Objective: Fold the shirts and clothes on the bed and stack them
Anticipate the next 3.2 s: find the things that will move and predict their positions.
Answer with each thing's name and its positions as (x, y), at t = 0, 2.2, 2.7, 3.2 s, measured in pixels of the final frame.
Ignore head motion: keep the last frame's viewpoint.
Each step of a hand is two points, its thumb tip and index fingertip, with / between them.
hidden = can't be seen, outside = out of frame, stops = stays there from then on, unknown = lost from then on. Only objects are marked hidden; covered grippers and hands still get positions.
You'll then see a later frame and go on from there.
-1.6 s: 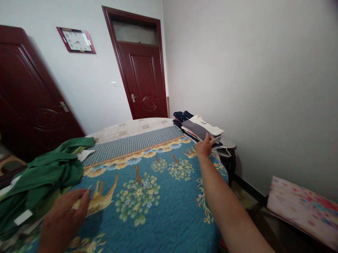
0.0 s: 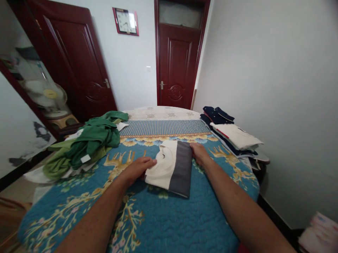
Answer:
grey and white striped shirt: (170, 166) (161, 174) (165, 161) (164, 165)
left hand: (158, 161)/(155, 168) (151, 160)/(158, 151) (139, 150)/(137, 145) (142, 153)/(140, 149)

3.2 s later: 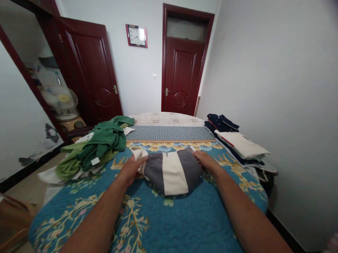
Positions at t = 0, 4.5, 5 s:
left hand: (148, 157)/(146, 154) (133, 179)/(135, 165) (126, 189)/(128, 189)
right hand: (191, 153)/(193, 157) (215, 155)/(222, 151) (201, 157)/(198, 155)

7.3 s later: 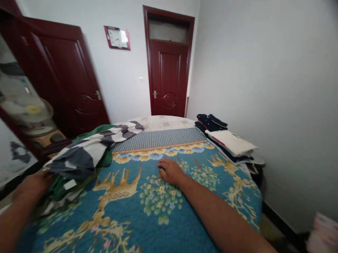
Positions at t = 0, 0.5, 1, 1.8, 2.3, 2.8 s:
navy polo shirt: (211, 122) (211, 122) (211, 122) (210, 122) (193, 146) (166, 185)
right hand: (161, 170)/(157, 167) (210, 149)/(208, 142) (211, 133)/(214, 129) (206, 124)/(207, 125) unknown

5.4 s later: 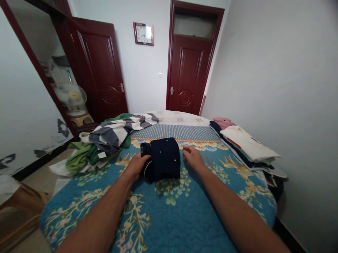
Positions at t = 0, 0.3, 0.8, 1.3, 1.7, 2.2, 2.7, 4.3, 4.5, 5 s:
navy polo shirt: (161, 159) (163, 163) (167, 156) (166, 158) (166, 152) (170, 155) (156, 168) (125, 124) stops
left hand: (153, 157)/(153, 154) (158, 162)/(160, 154) (137, 152)/(137, 148) (143, 152)/(142, 149) (128, 146)/(126, 144) (127, 160)/(126, 156) (121, 187)/(125, 194) (132, 143)/(132, 139) (153, 149)/(152, 149) (157, 156)/(157, 156)
right hand: (180, 152)/(181, 148) (172, 155)/(171, 152) (200, 140)/(199, 136) (187, 149)/(188, 143) (205, 140)/(203, 141) (220, 144)/(224, 140) (211, 147)/(209, 143) (183, 157)/(178, 153) (213, 146)/(213, 138) (245, 154)/(247, 148)

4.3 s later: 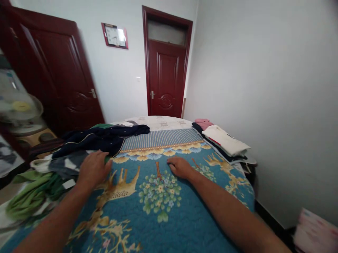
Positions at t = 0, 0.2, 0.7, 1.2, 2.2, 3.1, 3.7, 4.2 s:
cream shirt: (226, 140) (226, 140) (227, 138) (212, 142) (166, 172) (156, 176) (156, 178) (158, 176)
left hand: (112, 159)/(111, 154) (138, 163)/(137, 162) (144, 169)/(143, 168) (148, 168)/(147, 168) (151, 178)/(154, 175) unknown
right hand: (171, 164)/(166, 161) (199, 148)/(197, 140) (226, 151)/(227, 145) (203, 142)/(202, 141) (176, 165)/(176, 167) (165, 169)/(160, 170) (169, 168)/(168, 168) (153, 189)/(144, 192)

